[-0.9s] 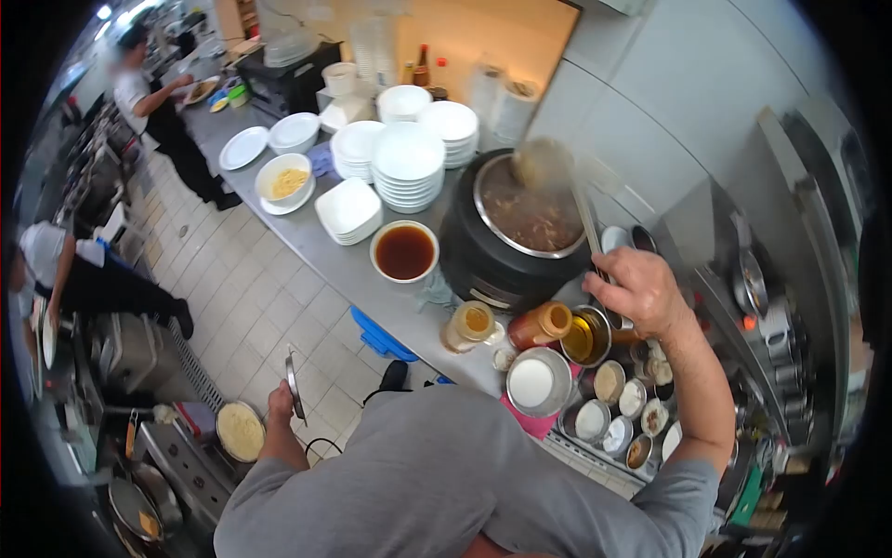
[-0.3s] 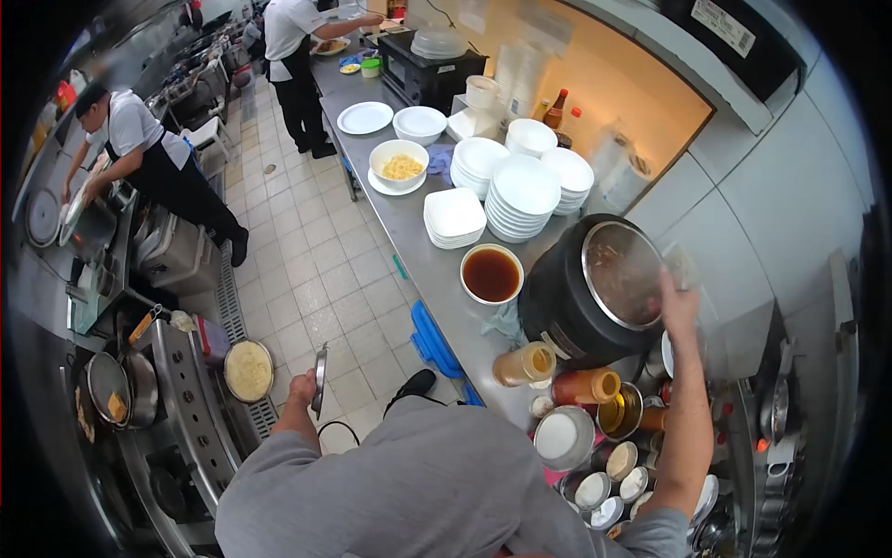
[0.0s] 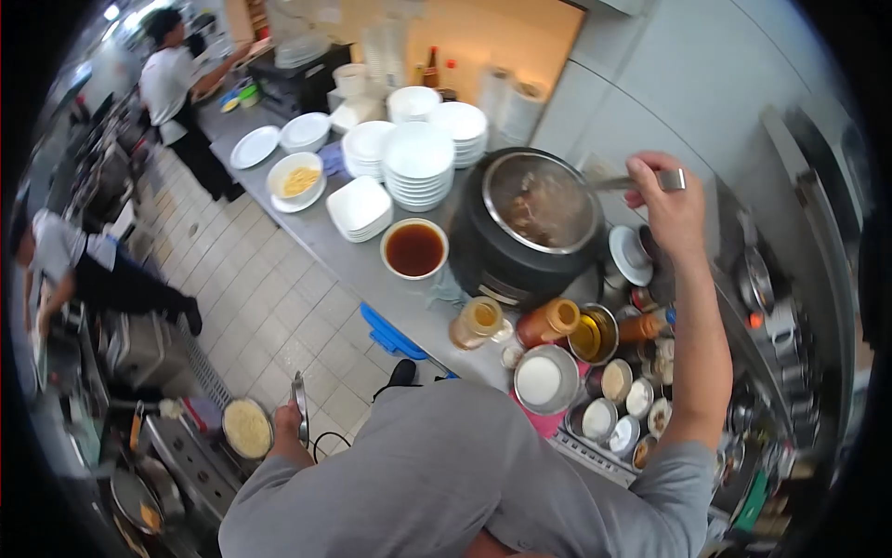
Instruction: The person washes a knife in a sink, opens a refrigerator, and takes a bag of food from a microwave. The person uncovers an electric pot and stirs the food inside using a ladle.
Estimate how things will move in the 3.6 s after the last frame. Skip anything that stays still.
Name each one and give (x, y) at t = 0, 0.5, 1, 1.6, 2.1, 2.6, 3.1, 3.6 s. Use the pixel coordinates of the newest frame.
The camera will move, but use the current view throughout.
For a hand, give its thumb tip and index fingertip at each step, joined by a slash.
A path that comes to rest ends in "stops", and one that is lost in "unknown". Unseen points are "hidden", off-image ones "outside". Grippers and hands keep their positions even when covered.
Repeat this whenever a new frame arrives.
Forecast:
metal ladle: (602, 186) (600, 221) (594, 238) (606, 253) hidden hidden hidden hidden
round steel pot lid: (300, 407) (301, 347) (293, 284) (532, 184) (562, 211) stops
left hand: (291, 399)/(294, 413) (292, 344)/(293, 357) (287, 283)/(278, 296) (543, 208)/(517, 206) (574, 231)/(549, 220) (671, 356)/(652, 362) (605, 491)/(600, 486) (607, 553)/(608, 550)
right hand: (632, 165)/(632, 169) (601, 281)/(611, 269) (607, 226)/(608, 223) (608, 265)/(615, 248) (612, 407)/(611, 400) (652, 503)/(641, 504) outside (503, 556)/(502, 555)

